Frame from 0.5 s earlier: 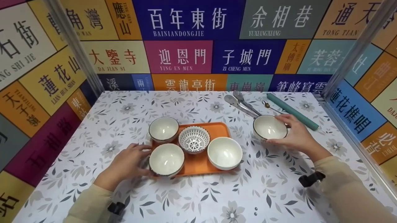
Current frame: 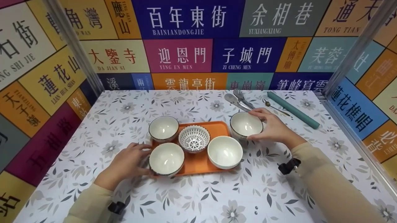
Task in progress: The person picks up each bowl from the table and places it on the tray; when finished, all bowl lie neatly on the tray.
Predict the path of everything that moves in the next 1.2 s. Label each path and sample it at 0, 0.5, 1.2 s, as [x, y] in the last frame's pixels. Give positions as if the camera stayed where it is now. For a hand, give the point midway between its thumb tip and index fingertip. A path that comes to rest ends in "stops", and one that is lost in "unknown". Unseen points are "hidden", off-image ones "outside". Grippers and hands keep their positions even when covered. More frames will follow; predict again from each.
white bowl with dark rim: [246, 126] [231, 123] [221, 123]
right hand: [251, 122] [236, 119] [227, 119]

